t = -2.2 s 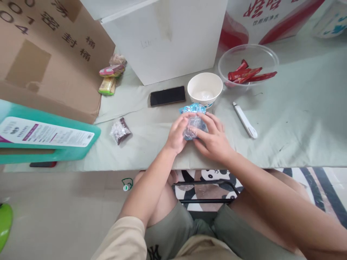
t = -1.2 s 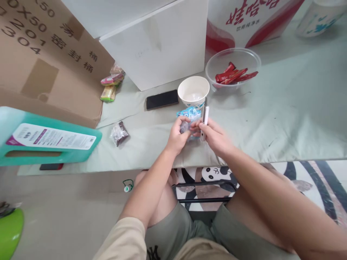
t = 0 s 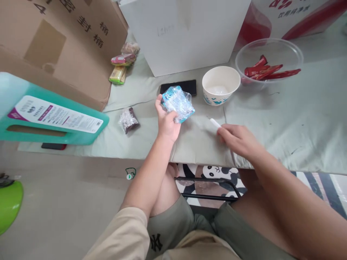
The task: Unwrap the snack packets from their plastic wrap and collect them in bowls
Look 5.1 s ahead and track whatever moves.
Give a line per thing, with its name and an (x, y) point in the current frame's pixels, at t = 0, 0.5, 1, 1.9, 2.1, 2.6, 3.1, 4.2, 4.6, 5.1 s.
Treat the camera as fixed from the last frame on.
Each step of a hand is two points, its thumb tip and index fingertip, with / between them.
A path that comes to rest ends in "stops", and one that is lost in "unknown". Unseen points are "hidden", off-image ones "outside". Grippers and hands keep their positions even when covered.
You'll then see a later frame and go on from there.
blue snack packets: (178, 104) (204, 127) (205, 130) (214, 128) (214, 128) (214, 128) (207, 127) (248, 112) (241, 111) (216, 116)
clear plastic wrap: (179, 105) (202, 127) (191, 119) (192, 125) (191, 125) (197, 132) (191, 125) (182, 128) (179, 129) (179, 129)
white utility knife: (219, 128) (259, 113) (276, 111) stops
left hand: (177, 111)/(162, 93) (199, 132)/(191, 108) (184, 111)/(181, 115) (162, 119)/(157, 109) (168, 117)/(161, 102) (189, 101)/(185, 110) (193, 128)/(184, 132) unknown
right hand: (217, 129)/(222, 141) (257, 116)/(260, 106) (204, 139)/(200, 129) (245, 130)/(240, 133) (250, 139)/(247, 143) (223, 150)/(214, 137) (207, 138)/(202, 120) (239, 111)/(239, 118) (235, 111)/(228, 109) (216, 115)/(215, 113)

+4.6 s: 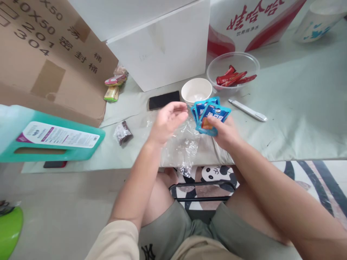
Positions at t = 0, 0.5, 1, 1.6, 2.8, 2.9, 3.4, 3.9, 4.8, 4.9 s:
blue snack packets: (210, 116) (194, 122) (194, 122) (174, 115) (226, 70) stops
clear plastic wrap: (176, 142) (176, 142) (176, 142) (176, 142) (191, 138) (190, 142) (189, 142) (190, 143) (193, 146) (193, 147)
left hand: (187, 116)/(186, 112) (189, 120)/(192, 121) (187, 120)/(185, 122) (185, 117)/(176, 112) (178, 175)/(180, 150) (180, 179)/(181, 157) (162, 169)/(169, 159) (160, 167)/(155, 150) (164, 159)/(163, 160) (169, 164)/(165, 155)
right hand: (204, 117)/(203, 115) (193, 121)/(194, 119) (195, 119)/(193, 120) (194, 120)/(188, 119) (209, 135)/(203, 130) (210, 142)/(202, 138) (212, 172)/(193, 165) (228, 132)/(226, 136) (219, 118)/(219, 126) (218, 118)/(219, 126)

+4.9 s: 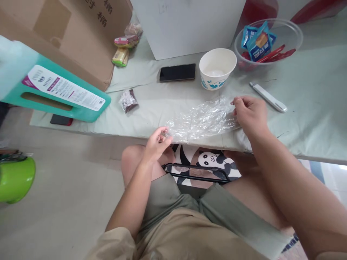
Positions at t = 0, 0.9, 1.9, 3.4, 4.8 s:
clear plastic wrap: (201, 121) (197, 123) (200, 155) (204, 110) (202, 103)
left hand: (172, 136)/(169, 128) (165, 126)/(165, 132) (156, 132)/(160, 130) (188, 95)/(189, 102) (188, 91)/(187, 102)
right hand: (233, 97)/(231, 107) (226, 96)/(228, 98) (204, 142)/(196, 142) (224, 99)/(223, 101) (220, 99)/(218, 103)

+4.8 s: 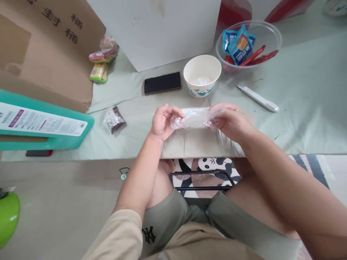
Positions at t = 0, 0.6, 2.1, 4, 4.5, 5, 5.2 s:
pale pink snack packets: (109, 45) (109, 45) (109, 45) hidden (127, 85) (157, 95) (179, 103)
clear plastic wrap: (109, 43) (109, 43) hidden hidden (119, 85) (146, 93) (167, 100)
pink and white snack packets: (101, 56) (101, 56) (101, 56) hidden (107, 95) stops
yellow and green snack packets: (99, 72) (99, 72) (99, 72) hidden (95, 112) stops
left hand: (177, 106)/(178, 116) (185, 120)/(185, 109) (200, 85)/(208, 77) (133, 100)/(133, 109) (130, 99)/(133, 107) (134, 91)/(139, 100) (150, 91)/(164, 94)
right hand: (212, 111)/(211, 115) (203, 127)/(201, 120) (216, 110)/(214, 113) unknown

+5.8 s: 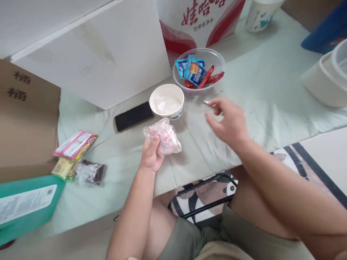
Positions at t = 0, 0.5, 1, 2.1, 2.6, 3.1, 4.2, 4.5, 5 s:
white utility knife: (216, 107) (208, 125) (169, 143) (199, 127) stops
pale pink snack packets: (163, 138) (152, 132) (142, 137) (158, 150) (159, 152) (160, 151) (160, 144) stops
clear plastic wrap: (163, 137) (160, 130) (153, 130) (165, 144) (165, 146) (159, 147) (157, 149) (159, 162) (158, 164)
left hand: (160, 134)/(160, 130) (156, 138)/(150, 127) (148, 142)/(137, 129) (158, 150)/(157, 145) (162, 153)/(156, 140) (133, 144)/(127, 141) (127, 157)/(130, 158) (130, 188)/(133, 194) (146, 158)/(141, 147)
right hand: (203, 116)/(203, 108) (205, 134)/(207, 136) (172, 149)/(175, 153) (179, 144)/(175, 136) (166, 156)/(159, 145) (175, 149)/(164, 145) (189, 150)/(182, 155) (185, 163)/(177, 164) (176, 146)/(168, 135)

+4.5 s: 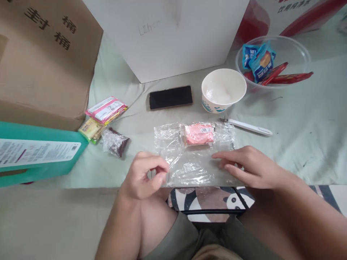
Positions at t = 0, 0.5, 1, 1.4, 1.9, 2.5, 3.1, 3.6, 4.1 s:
pale pink snack packets: (198, 134) (197, 132) (189, 135) (190, 137) (228, 120) (292, 61) stops
clear plastic wrap: (192, 152) (191, 154) (183, 145) (171, 154) (184, 146) (183, 143) (182, 163) (212, 159) (214, 160)
left hand: (165, 170)/(168, 178) (174, 144)/(172, 130) (181, 148)/(178, 135) (167, 126)/(169, 130) (158, 114)/(166, 121) (162, 115)/(167, 120) (154, 119)/(183, 131) (185, 145)/(188, 124) (178, 125)/(175, 129)
right hand: (226, 162)/(213, 160) (216, 141)/(209, 126) (196, 142)/(186, 126) (191, 150)/(183, 127) (233, 121)/(227, 107) (337, 20)/(332, 38) (217, 141)/(216, 134) (251, 114)/(247, 117) (249, 126)/(245, 128)

